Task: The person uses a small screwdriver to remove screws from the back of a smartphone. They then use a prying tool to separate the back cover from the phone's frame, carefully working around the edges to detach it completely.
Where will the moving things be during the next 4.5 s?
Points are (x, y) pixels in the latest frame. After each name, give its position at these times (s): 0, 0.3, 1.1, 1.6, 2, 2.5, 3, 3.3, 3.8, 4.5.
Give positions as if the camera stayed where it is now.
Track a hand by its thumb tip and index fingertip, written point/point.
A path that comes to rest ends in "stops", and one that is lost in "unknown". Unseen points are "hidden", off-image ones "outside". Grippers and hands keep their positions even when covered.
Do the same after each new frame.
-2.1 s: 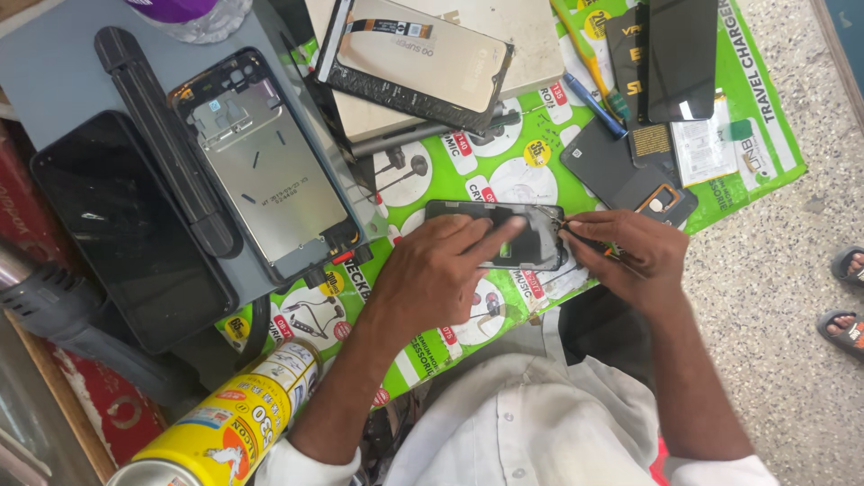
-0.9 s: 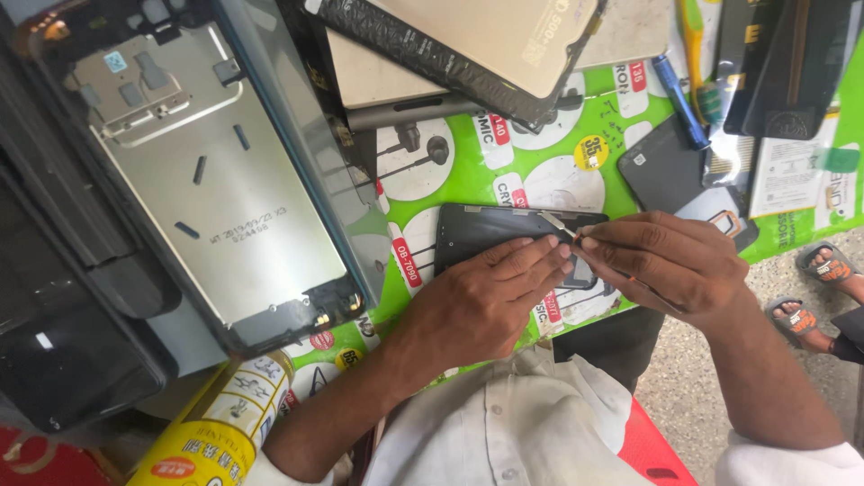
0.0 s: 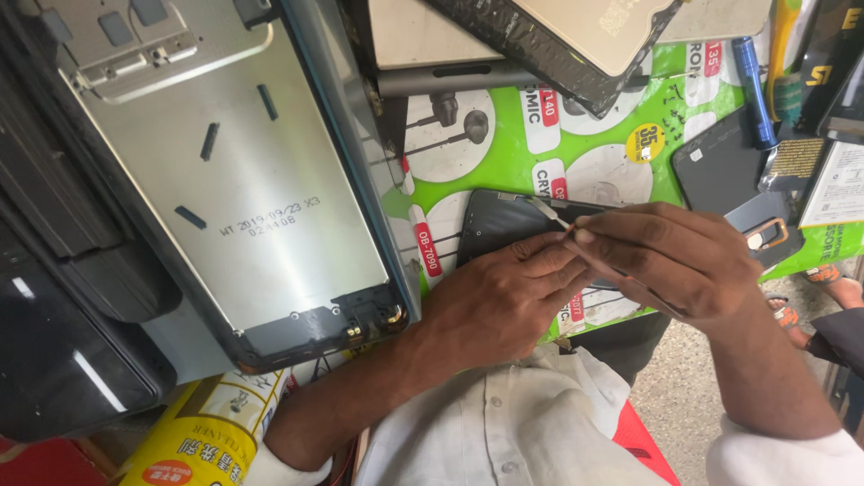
black smartphone frame: (547, 236) (550, 240) (549, 234) (547, 233) (549, 235) (556, 238) (550, 238) (558, 238) (554, 240) (581, 254)
metal pry tool with orange and black grip: (607, 262) (599, 257) (614, 259) (584, 257) (623, 261) (685, 272) (636, 247) (834, 238) (784, 228) (714, 299)
left hand: (555, 301)/(594, 261) (559, 300)/(592, 262) (548, 309)/(599, 263) (552, 303)/(594, 265) (559, 307)/(594, 262) (554, 308)/(597, 261) (550, 303)/(593, 261) (551, 300)/(603, 265) (551, 299)/(603, 266) (605, 314)/(605, 264)
right hand: (580, 247)/(584, 231) (570, 252)/(571, 230) (573, 255)/(573, 232) (556, 259)/(546, 226) (594, 256)/(592, 230) (653, 261)/(658, 245) (607, 245)/(621, 225) (855, 262)/outside (755, 224)/(773, 202) (686, 305)/(698, 292)

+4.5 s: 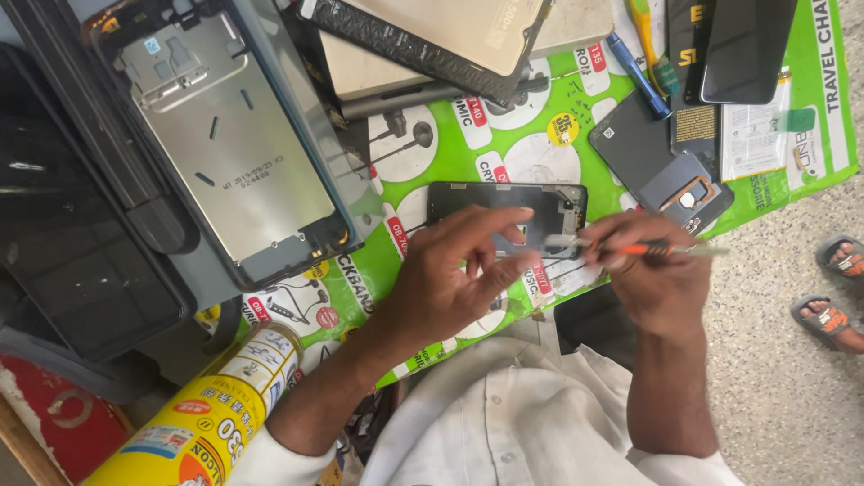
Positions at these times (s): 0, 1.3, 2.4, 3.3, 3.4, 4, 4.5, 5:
metal pry tool with orange and black grip: (632, 248) (657, 245) (621, 248) (648, 240) (639, 250) (623, 243) (625, 247) (631, 239)
left hand: (527, 263)/(523, 224) (545, 301)/(524, 300) (525, 278)/(561, 240) stops
right hand: (612, 259)/(618, 245) (622, 233)/(631, 230) (589, 223)/(601, 216) (623, 215)/(635, 217) (610, 221)/(623, 223) (601, 225)/(615, 225) (601, 224)/(618, 225) (606, 221)/(619, 218)

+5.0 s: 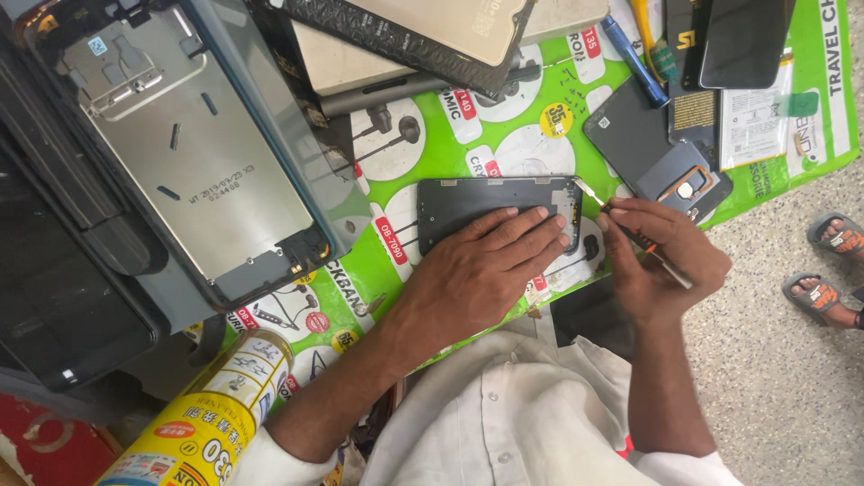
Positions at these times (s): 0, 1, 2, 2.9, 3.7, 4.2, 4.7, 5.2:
metal pry tool with orange and black grip: (633, 234) (631, 229) (543, 216) (513, 199) (652, 160) (602, 174) (549, 175) (545, 176)
left hand: (525, 278)/(560, 236) (522, 279)/(556, 238) (517, 276)/(546, 242) (533, 276)/(552, 233) (535, 282)/(575, 238) (544, 289)/(566, 255) (537, 270)/(545, 241) (533, 266)/(557, 229)
right hand: (607, 215)/(622, 212) (603, 214)/(614, 211) (521, 212)/(512, 199) (507, 217)/(491, 191) (666, 199)/(671, 183) (611, 180)/(621, 168) (567, 189)/(565, 174) (566, 185)/(565, 175)

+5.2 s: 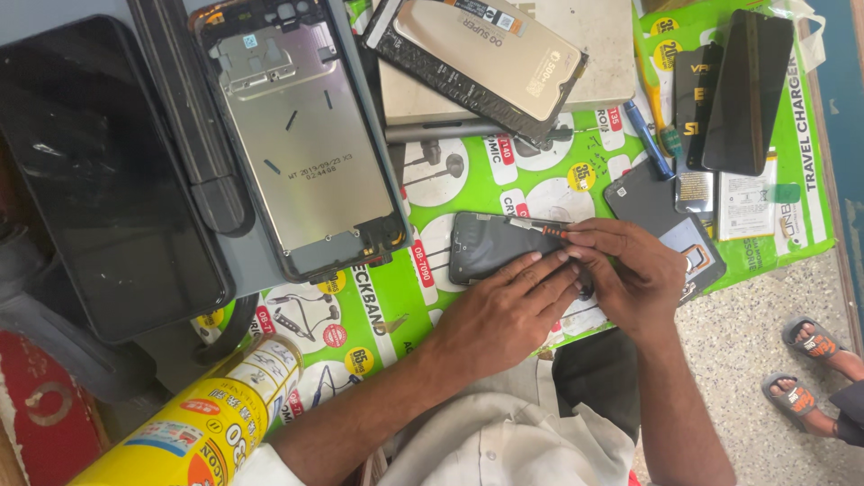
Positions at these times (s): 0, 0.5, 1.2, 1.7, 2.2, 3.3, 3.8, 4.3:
metal pry tool with orange and black grip: (560, 235) (575, 240) (575, 241) (577, 240) (577, 239) (536, 236) (539, 234) (552, 236)
left hand: (546, 316)/(570, 283) (545, 314)/(570, 282) (546, 313)/(567, 284) (547, 311)/(567, 283) (546, 310)/(566, 283) (541, 315)/(550, 290) (539, 318)/(555, 286) (539, 315)/(560, 284)
right hand: (579, 245)/(579, 234) (595, 249)/(598, 242) (592, 247)/(597, 242) (595, 248)/(598, 243) (595, 246)/(595, 239) (562, 265)/(548, 242) (564, 246)/(554, 233) (571, 249)/(556, 233)

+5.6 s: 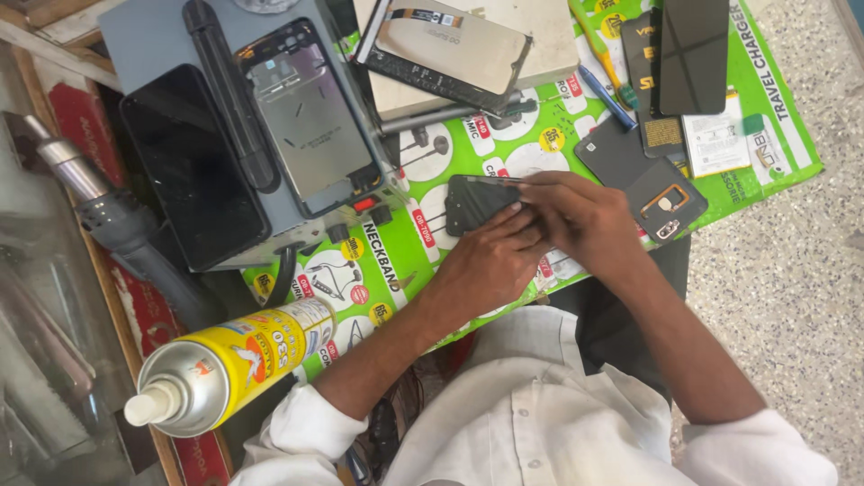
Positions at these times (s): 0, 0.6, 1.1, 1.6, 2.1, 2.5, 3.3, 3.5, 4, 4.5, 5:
black smartphone frame: (502, 208) (510, 209) (481, 215) (488, 270) (488, 270) (488, 270) (488, 270) (488, 270) (513, 247) (501, 257) (500, 263)
metal pry tool with orange and black grip: (529, 186) (641, 157) (772, 278) hidden hidden hidden (769, 358) (850, 306) (555, 255) (580, 236) (616, 240)
left hand: (538, 256)/(545, 237) (526, 266)/(552, 238) (515, 278)/(539, 263) (537, 301)/(545, 288) (467, 282)/(468, 270) (459, 283)/(460, 268) (493, 336)/(506, 318) (502, 371)/(519, 350) (466, 281)/(455, 259) (531, 268)/(477, 201) (551, 292)/(496, 216)
right hand: (542, 205)/(526, 188) (646, 171)/(653, 162) (774, 308)/(780, 295) (726, 342)/(705, 352) (682, 315)/(666, 327) (682, 326)/(666, 336) (770, 357)/(750, 351) (819, 306)/(788, 296) (509, 291)/(551, 242) (566, 242)/(570, 230) (618, 253)/(625, 232)

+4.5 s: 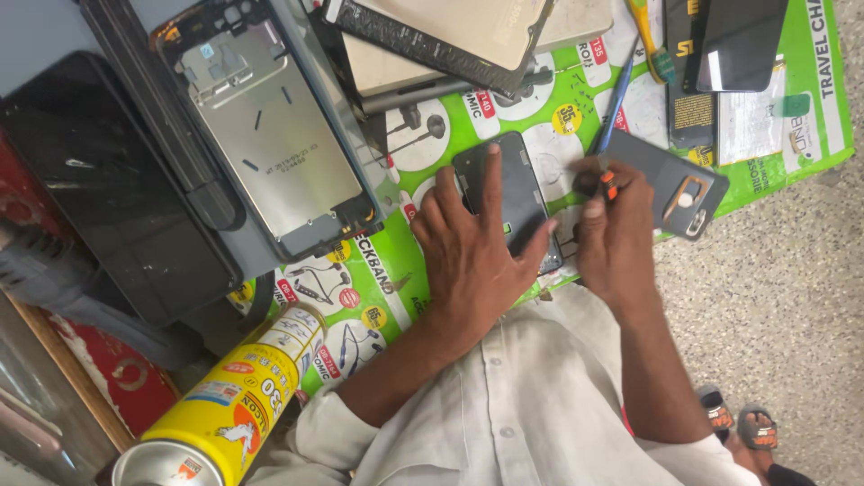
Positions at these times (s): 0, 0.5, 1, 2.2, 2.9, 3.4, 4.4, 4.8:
metal pry tool with orange and black grip: (607, 184) (648, 187) (635, 202) (634, 226) (601, 208) (591, 213) stops
left hand: (548, 224)/(488, 146) (570, 248)/(509, 162) (507, 281)/(496, 186) (525, 242)/(531, 185) (520, 234)/(525, 175) stops
right hand: (593, 194)/(593, 173) (650, 203)/(660, 177) (583, 252)/(619, 209) (636, 206)/(633, 211) (583, 189)/(594, 180) (570, 194)/(581, 188) stops

